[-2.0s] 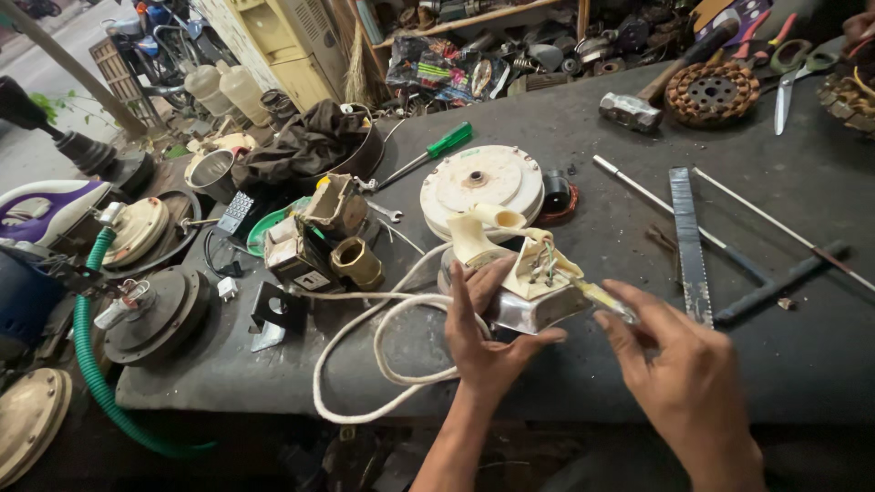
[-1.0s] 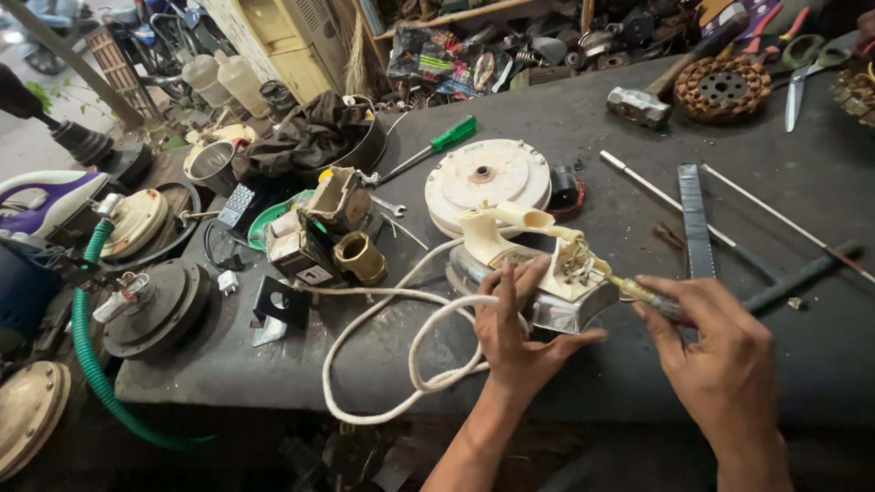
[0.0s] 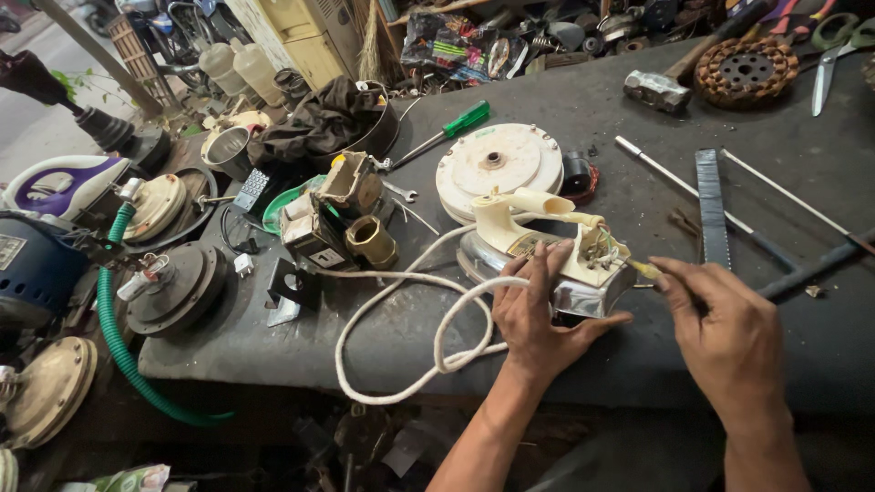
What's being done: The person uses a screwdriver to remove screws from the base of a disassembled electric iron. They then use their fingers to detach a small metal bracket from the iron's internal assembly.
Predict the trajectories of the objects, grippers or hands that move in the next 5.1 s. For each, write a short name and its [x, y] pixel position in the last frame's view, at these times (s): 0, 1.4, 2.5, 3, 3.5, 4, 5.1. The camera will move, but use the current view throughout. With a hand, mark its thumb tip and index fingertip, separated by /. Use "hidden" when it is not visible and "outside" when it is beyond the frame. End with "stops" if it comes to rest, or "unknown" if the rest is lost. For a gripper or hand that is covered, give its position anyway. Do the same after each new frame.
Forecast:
small yellowish-handled screwdriver: [648, 272] [653, 280] [662, 297] [668, 301] [666, 304] [654, 300] [652, 300]
left hand: [630, 316]/[537, 244] [633, 323]/[569, 248] [618, 351]/[610, 258] stops
right hand: [660, 288]/[659, 269] [657, 274]/[663, 266] [652, 305]/[649, 286] [647, 309]/[649, 279] [647, 314]/[647, 286] [631, 298]/[637, 278] [633, 296]/[633, 277]

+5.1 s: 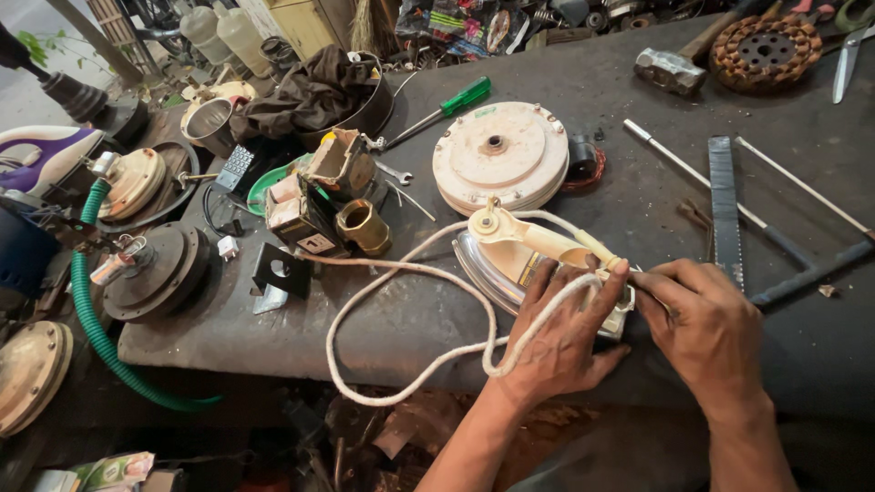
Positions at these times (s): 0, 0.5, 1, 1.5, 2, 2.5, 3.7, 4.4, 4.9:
small yellowish-handled screwdriver: [656, 299] [660, 302] [658, 300] [661, 303] [661, 305] [660, 305] [660, 286] [661, 293] [664, 283]
right hand: [636, 294]/[637, 274] [634, 292]/[638, 275] [633, 293]/[638, 276] [634, 292]/[640, 278] [633, 295]/[637, 278] [631, 292]/[635, 275] [657, 285]/[657, 272] [675, 300]/[671, 288] [645, 290]/[668, 274]

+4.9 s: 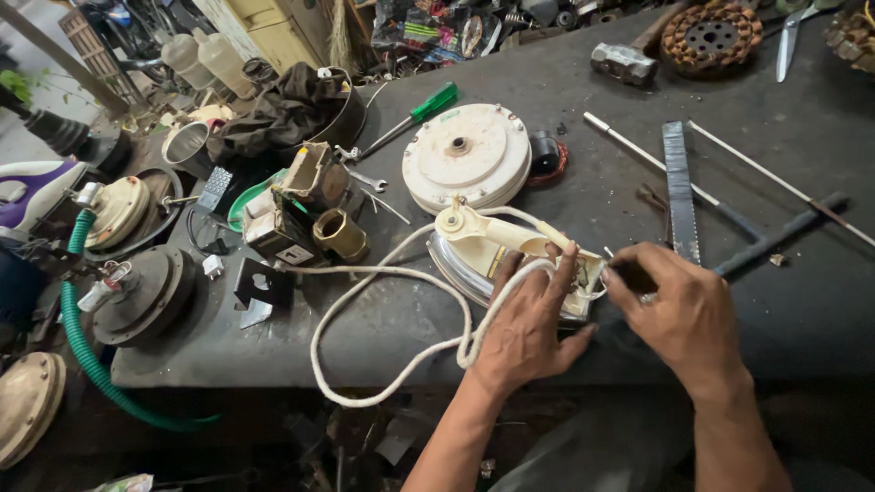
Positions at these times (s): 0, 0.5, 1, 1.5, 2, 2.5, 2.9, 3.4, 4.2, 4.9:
right hand: [605, 275]/[625, 258] [593, 285]/[598, 260] stops

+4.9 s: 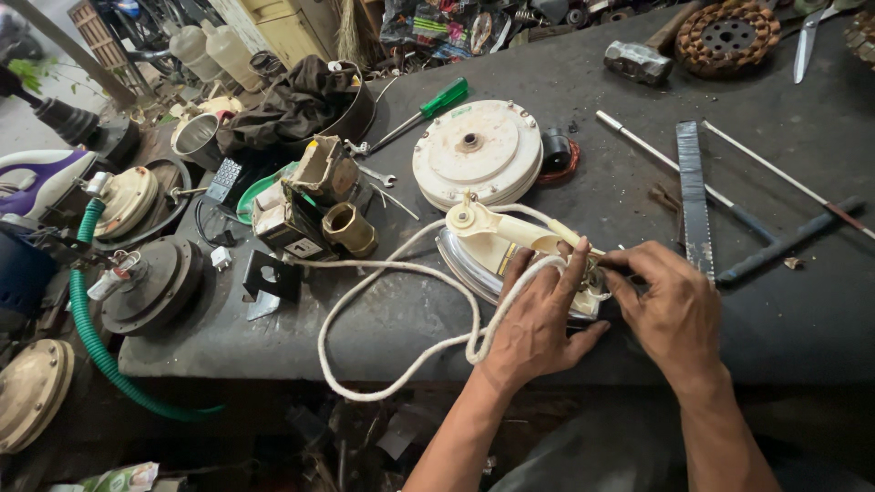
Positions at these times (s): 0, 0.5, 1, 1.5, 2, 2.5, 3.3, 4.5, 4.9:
left hand: [604, 330]/[577, 236] [602, 330]/[577, 238] [603, 329]/[577, 237] [603, 330]/[578, 238] [602, 330]/[575, 237] [603, 331]/[578, 237] [603, 331]/[578, 235] [596, 306]/[555, 221] [585, 297]/[556, 222]
right hand: [603, 274]/[611, 259] [606, 279]/[611, 259] [605, 275]/[612, 260] [605, 275]/[612, 259] [604, 275]/[610, 259] [604, 271]/[611, 256] [608, 278]/[615, 259] [677, 272]/[677, 237] [684, 280]/[683, 245]

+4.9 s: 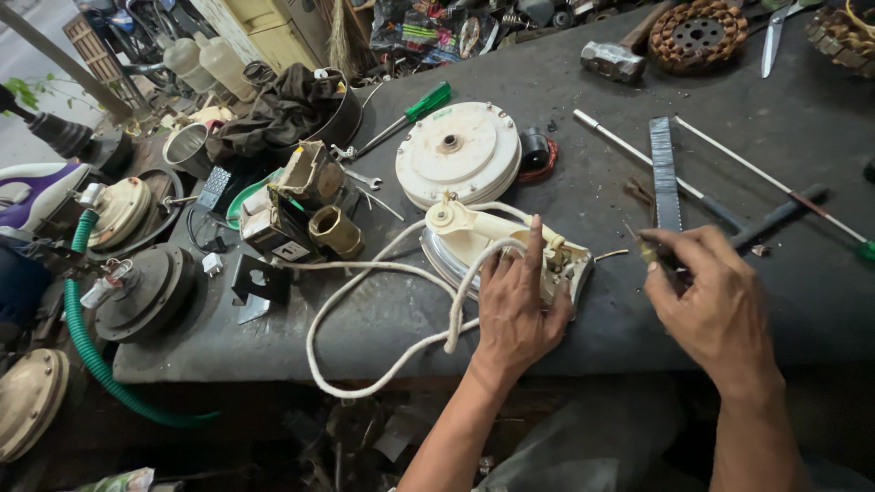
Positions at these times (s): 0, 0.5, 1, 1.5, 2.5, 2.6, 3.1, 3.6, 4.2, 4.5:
small yellowish-handled screwdriver: [656, 256] [645, 275] [637, 307] [608, 310] [588, 307] stops
left hand: [561, 286]/[528, 215] [595, 317]/[550, 220] [557, 288]/[514, 210] [539, 294]/[510, 214] [538, 291]/[509, 213] [540, 290]/[509, 213] [540, 294]/[509, 214] [535, 293]/[505, 212] [551, 299]/[506, 214] [552, 299]/[506, 215]
right hand: [656, 268]/[654, 234] [646, 281]/[637, 251] [617, 316]/[611, 282] [608, 318]/[591, 286] [589, 316]/[574, 291] [591, 316]/[575, 291] [579, 312]/[573, 284] [573, 309]/[580, 290] [576, 302]/[582, 287] [575, 312]/[586, 285]

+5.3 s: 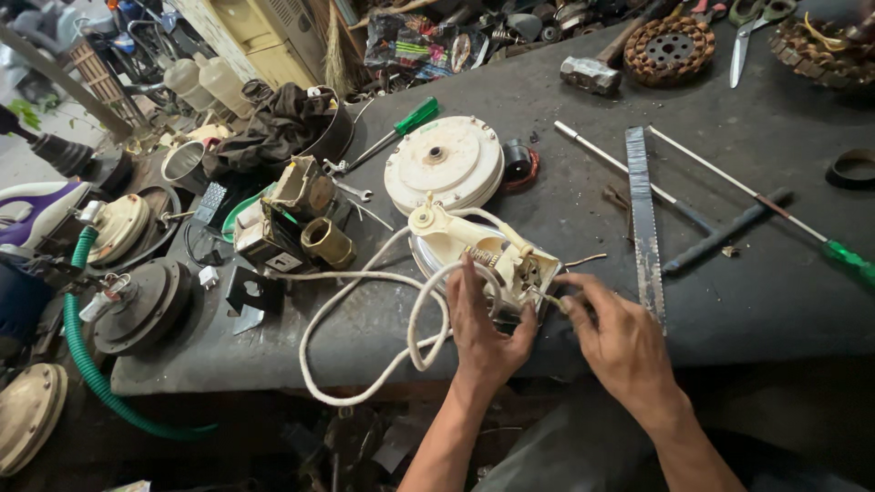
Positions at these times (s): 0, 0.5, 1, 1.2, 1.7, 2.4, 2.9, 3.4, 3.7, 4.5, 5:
small yellowish-handled screwdriver: [563, 305] [567, 305] [569, 306] [565, 303] [569, 306] [569, 309] [584, 299] [576, 264] stops
left hand: [525, 302]/[461, 255] [520, 307]/[476, 260] [518, 306]/[481, 264] [515, 302]/[477, 260] [513, 302]/[473, 260] [515, 302]/[471, 262] stops
right hand: [564, 305]/[565, 275] [558, 309]/[566, 271] [556, 310]/[565, 270] [558, 309]/[562, 272] [559, 312]/[566, 267] [552, 313]/[561, 263] [567, 305]/[577, 265] [537, 297]/[545, 285] stops

